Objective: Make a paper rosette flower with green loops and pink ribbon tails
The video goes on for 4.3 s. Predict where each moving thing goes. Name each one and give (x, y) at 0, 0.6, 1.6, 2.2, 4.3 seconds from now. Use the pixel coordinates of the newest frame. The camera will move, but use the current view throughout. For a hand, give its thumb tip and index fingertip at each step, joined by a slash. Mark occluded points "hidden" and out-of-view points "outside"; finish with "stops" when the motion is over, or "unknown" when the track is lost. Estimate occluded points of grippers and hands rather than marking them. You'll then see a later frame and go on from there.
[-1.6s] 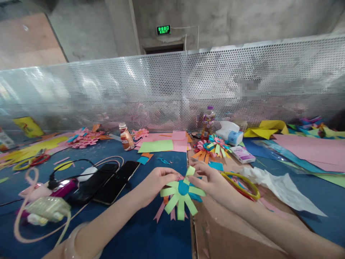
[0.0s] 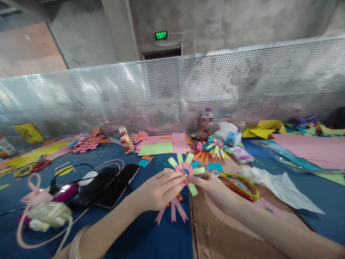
green paper rosette with pink and blue center: (185, 172) (185, 177) (185, 179) (190, 199) (194, 184)
left hand: (176, 190)/(187, 185) (179, 173)/(174, 161) (183, 183)/(180, 166) (183, 199)/(185, 189) (185, 176)/(185, 171)
right hand: (189, 177)/(184, 175) (187, 181)/(187, 175) (188, 181)/(190, 177) (205, 190)/(197, 189) (204, 184)/(199, 181)

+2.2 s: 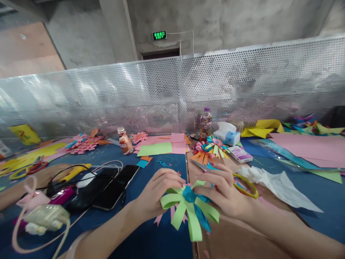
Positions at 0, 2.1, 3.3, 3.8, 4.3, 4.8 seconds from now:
green paper rosette with pink and blue center: (189, 200) (194, 185) (183, 169) (183, 170) (174, 172) (174, 177)
left hand: (182, 200)/(184, 190) (184, 177)/(184, 172) (173, 162)/(177, 163) (175, 166)/(173, 163) (166, 166)/(165, 163) (165, 170)/(166, 166)
right hand: (204, 190)/(196, 190) (203, 185)/(198, 181) (190, 175)/(185, 171) (193, 171)/(188, 166) (195, 173)/(192, 164) (192, 188)/(186, 185)

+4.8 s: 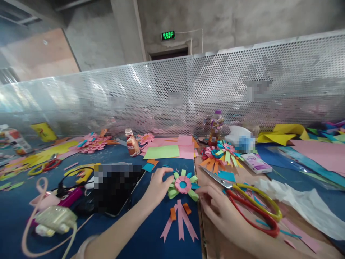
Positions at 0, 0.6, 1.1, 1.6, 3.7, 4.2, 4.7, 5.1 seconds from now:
yellow hot glue gun: (86, 173) (86, 173) (86, 173) hidden (201, 208) (205, 200) (213, 195) (224, 194)
left hand: (173, 176)/(174, 172) (132, 155)/(129, 153) (118, 160)/(111, 162) unknown
right hand: (203, 201)/(195, 197) (201, 222)/(187, 218) (201, 222)/(188, 218) (200, 223)/(187, 221) unknown

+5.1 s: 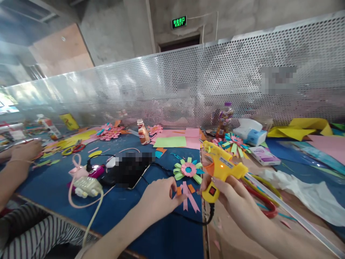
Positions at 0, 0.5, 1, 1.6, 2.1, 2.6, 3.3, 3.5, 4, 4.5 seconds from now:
yellow hot glue gun: (222, 168) (219, 176) (206, 185) (203, 188) (203, 188) (202, 188) (203, 189) (202, 190) (202, 190) (207, 170)
small orange paper loop: (178, 191) (177, 183) (172, 178) (173, 181) (173, 182) (173, 181) (171, 179) (172, 179) (171, 177) (163, 171)
left hand: (183, 193)/(174, 194) (174, 186)/(172, 187) (169, 183)/(169, 183) (169, 186)/(171, 185) (168, 186)/(170, 185) (169, 185)/(170, 185) (169, 184)/(170, 183) (168, 183)/(169, 183) (167, 182)/(168, 180) (164, 176)/(162, 174)
right hand: (212, 177)/(206, 183) (210, 179)/(210, 196) (201, 193)/(198, 199) (198, 198)/(198, 209) (198, 196)/(201, 210) (197, 196)/(197, 207) (196, 197)/(197, 209) (197, 196)/(197, 206) (196, 197)/(197, 206) (202, 173)/(195, 184)

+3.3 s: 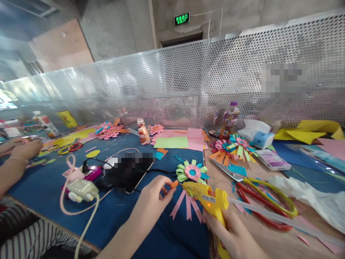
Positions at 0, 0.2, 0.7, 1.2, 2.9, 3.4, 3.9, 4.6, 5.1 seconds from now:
green paper rosette with pink and blue center: (192, 172) (192, 172) (192, 172) (192, 172) (192, 172) (192, 172) (192, 172) (193, 171) (198, 151)
yellow hot glue gun: (210, 198) (209, 198) (210, 199) (216, 178) (115, 149) (80, 141) (21, 128) stops
small orange paper loop: (174, 184) (174, 184) (173, 182) (165, 175) (127, 144) (126, 135) (125, 126) (180, 156) (179, 156)
left hand: (171, 189)/(172, 189) (171, 189)/(172, 188) (170, 187)/(170, 186) (166, 181)/(164, 179) (130, 138)/(127, 141) unknown
right hand: (204, 207)/(203, 219) (204, 207)/(202, 216) (204, 208)/(203, 216) (210, 180)/(201, 192) (219, 187)/(206, 191) (222, 184)/(212, 195) (215, 175)/(207, 174) (193, 165)/(198, 163) (203, 146)/(207, 145)

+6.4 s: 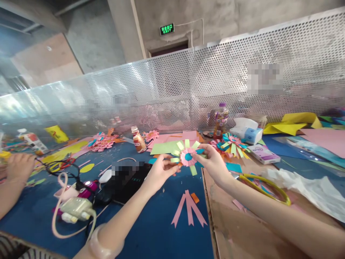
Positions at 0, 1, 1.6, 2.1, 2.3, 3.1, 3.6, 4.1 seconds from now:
left hand: (180, 165)/(172, 159) (179, 166)/(175, 158) (181, 167)/(178, 159) stops

